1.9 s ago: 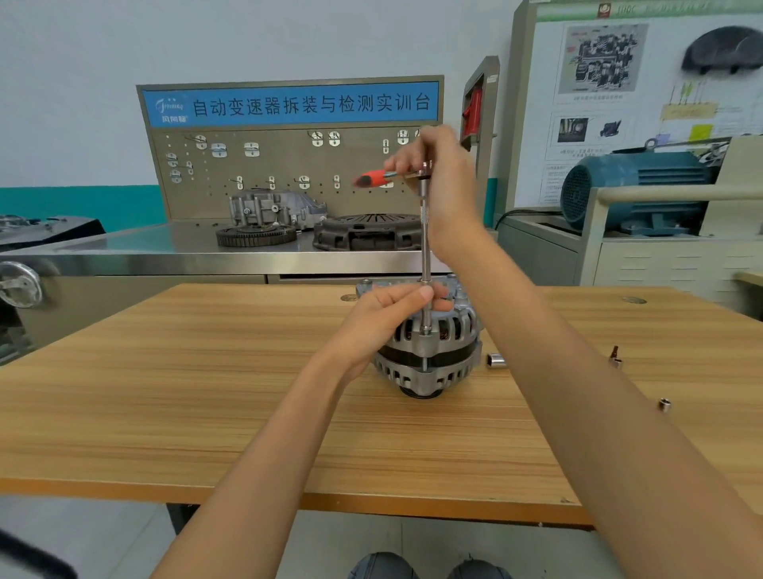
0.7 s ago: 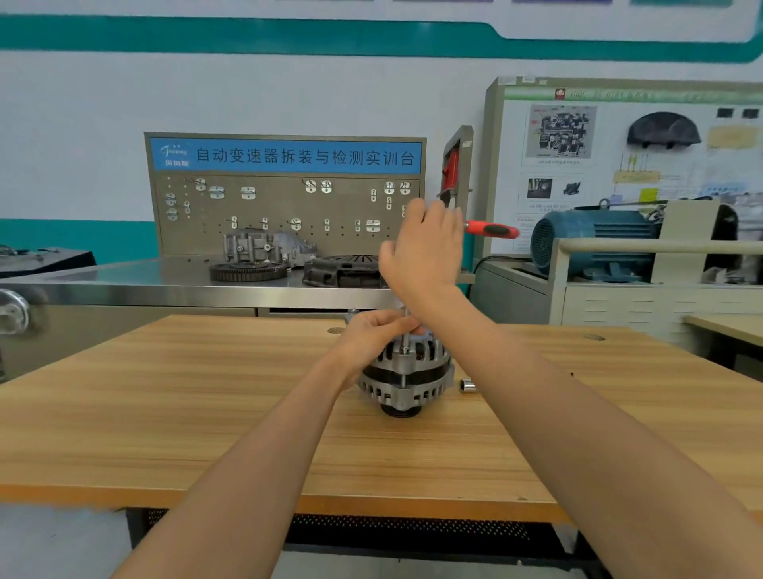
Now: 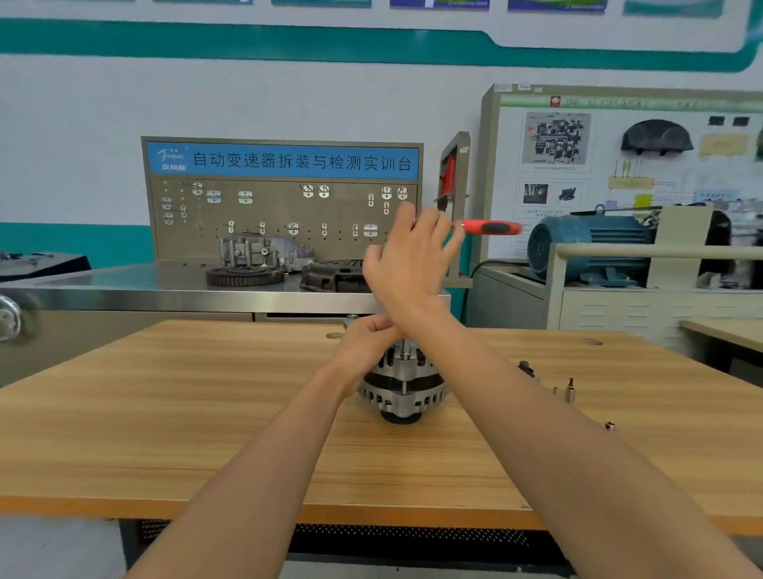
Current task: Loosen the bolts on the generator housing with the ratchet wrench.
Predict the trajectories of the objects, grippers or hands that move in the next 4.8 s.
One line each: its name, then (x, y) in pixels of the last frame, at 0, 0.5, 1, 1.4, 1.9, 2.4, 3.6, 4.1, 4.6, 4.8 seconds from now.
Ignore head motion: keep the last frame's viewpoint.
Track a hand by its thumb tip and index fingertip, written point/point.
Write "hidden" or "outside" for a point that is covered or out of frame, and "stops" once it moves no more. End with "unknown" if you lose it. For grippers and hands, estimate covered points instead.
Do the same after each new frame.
red-handled ratchet wrench with extension bar: (459, 227) (403, 241) (410, 238) (461, 229) (404, 238) (407, 238) (439, 227) (407, 237) (452, 226) (407, 236)
left hand: (412, 332)/(423, 334) (421, 323)/(428, 329) (424, 320)/(432, 331) (420, 323)/(431, 329) (422, 321)/(431, 326) (426, 320)/(433, 328) (421, 320)/(433, 329) (416, 323)/(425, 309) (423, 319)/(419, 321) (411, 323)/(426, 316)
right hand: (381, 245)/(401, 218) (389, 213)/(378, 220) (402, 212)/(396, 220) (390, 247)/(406, 216) (393, 213)/(383, 224) (405, 202)/(396, 220) (386, 216)/(392, 225) (395, 205)/(394, 222) (388, 222)/(398, 212) (387, 216)/(395, 234)

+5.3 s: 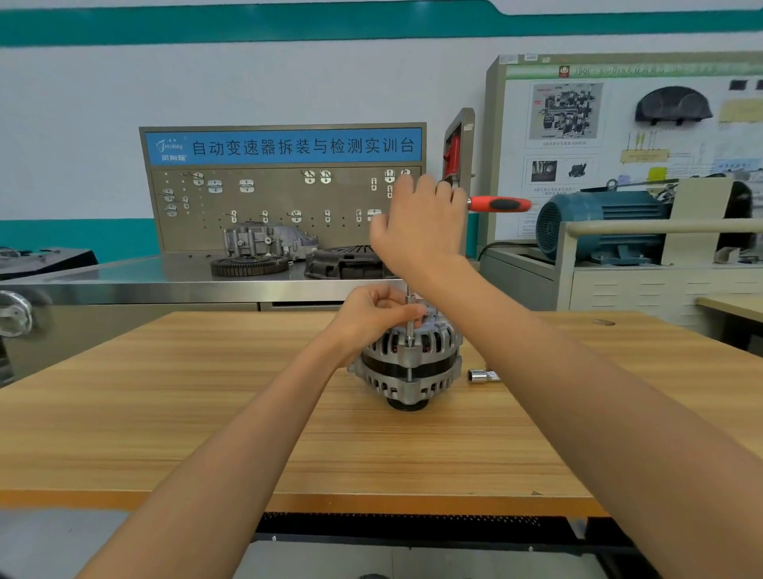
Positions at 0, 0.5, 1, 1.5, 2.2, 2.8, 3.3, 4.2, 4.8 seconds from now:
red-handled ratchet wrench with extension bar: (463, 205) (409, 228) (405, 212) (452, 199) (402, 219) (404, 216) (447, 201) (453, 209) (405, 214)
left hand: (422, 312)/(419, 305) (413, 311)/(422, 301) (415, 304)/(419, 302) (413, 306)/(410, 304) (415, 300)/(417, 304) (415, 304)/(416, 304) (415, 301)/(412, 303) (408, 304)/(410, 297) (408, 305)/(421, 299)
right hand: (383, 204)/(403, 193) (394, 185)/(392, 206) (375, 191)/(382, 215) (380, 213)/(394, 199) (385, 196)/(385, 214) (394, 176)/(391, 198) (368, 203)/(376, 209) (387, 221)/(407, 193) (407, 170)/(391, 192)

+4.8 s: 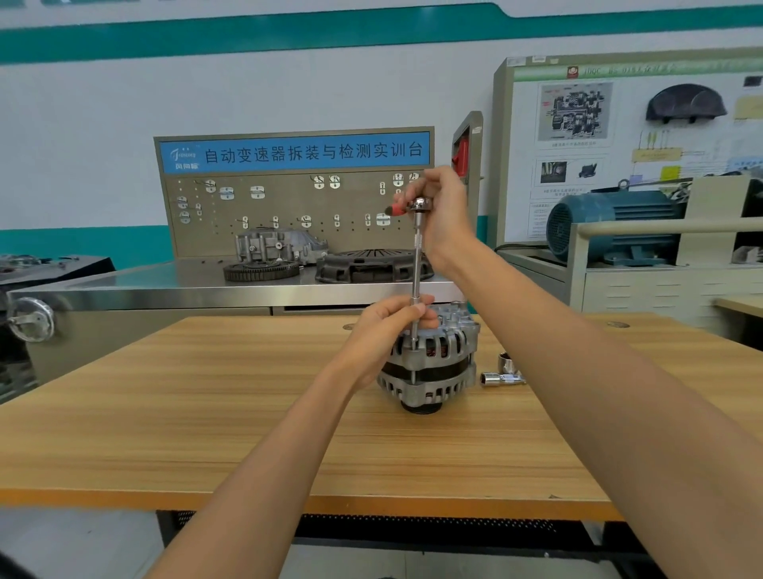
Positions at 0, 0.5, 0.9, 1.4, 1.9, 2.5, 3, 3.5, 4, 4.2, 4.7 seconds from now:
red-handled ratchet wrench with extension bar: (418, 218) (417, 218) (420, 216) (441, 206) (423, 219) (415, 249) (463, 202) (402, 220) (412, 233) (413, 219) (419, 216)
right hand: (420, 176)/(405, 197) (410, 179)/(403, 201) (397, 190)/(395, 213) (390, 211)/(395, 210) (429, 175)/(422, 194) (406, 184)/(403, 207) (384, 210)/(397, 197) (391, 183)/(389, 199) (393, 182)/(397, 209) (415, 170)/(414, 188) (398, 185)/(398, 208)

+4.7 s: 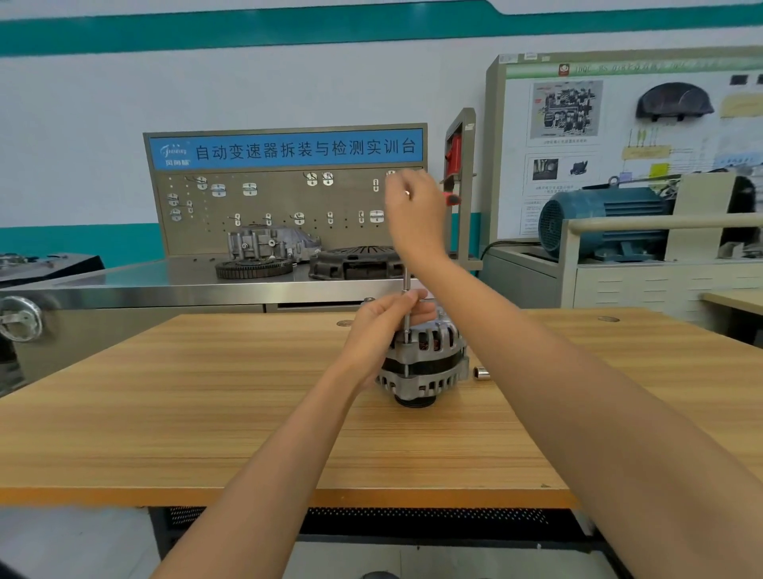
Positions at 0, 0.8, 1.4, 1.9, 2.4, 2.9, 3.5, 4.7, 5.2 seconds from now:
red-handled ratchet wrench with extension bar: (411, 210) (401, 212) (450, 197) (405, 225) (405, 212) (406, 212) (408, 242) (465, 198) (407, 207)
left hand: (415, 295)/(431, 297) (416, 300)/(429, 297) (416, 305)/(430, 308) (419, 304)/(429, 303) (418, 300)/(428, 295) (418, 303)/(428, 296) (420, 298)/(434, 298) (410, 314)/(424, 319) (415, 307)/(424, 299)
right hand: (390, 179)/(390, 201) (398, 167)/(393, 197) (374, 199)/(383, 200) (386, 196)/(384, 205) (406, 168)/(397, 186) (403, 165)/(405, 184) (402, 177)/(393, 196) (376, 210)/(395, 190) (415, 163)/(413, 182)

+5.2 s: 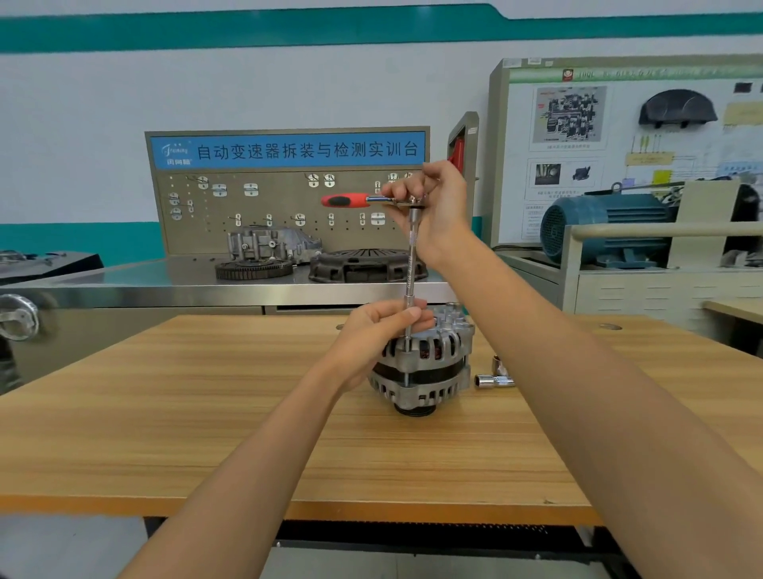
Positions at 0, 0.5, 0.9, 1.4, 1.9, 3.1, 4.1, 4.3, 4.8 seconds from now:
red-handled ratchet wrench with extension bar: (410, 212) (413, 215) (408, 216) (406, 214) (453, 202) (404, 215) (468, 206) (412, 209) (461, 205)
right hand: (418, 168)/(417, 188) (395, 177)/(391, 202) (391, 188)/(384, 207) (405, 168)/(403, 189) (376, 198)/(383, 203) (396, 175)/(386, 199) (390, 201)/(401, 199) (417, 167)/(410, 189) (388, 202)/(392, 203)

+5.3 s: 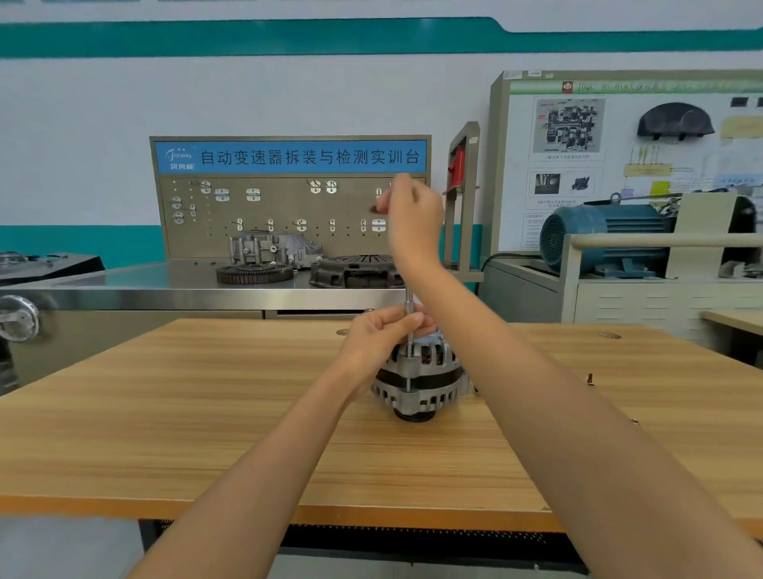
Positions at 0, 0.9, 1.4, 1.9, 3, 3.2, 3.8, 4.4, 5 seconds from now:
red-handled ratchet wrench with extension bar: (405, 221) (461, 216) (412, 222) (409, 223) (445, 215) (437, 212) (472, 215) (443, 207) (415, 220)
right hand: (394, 183)/(382, 208) (391, 216)/(401, 207) (412, 183)/(403, 201) (408, 179)/(401, 200) (394, 211)/(397, 211) (382, 201)/(384, 212) (391, 222)/(403, 206) (386, 205)/(387, 213) (423, 175)/(417, 196)

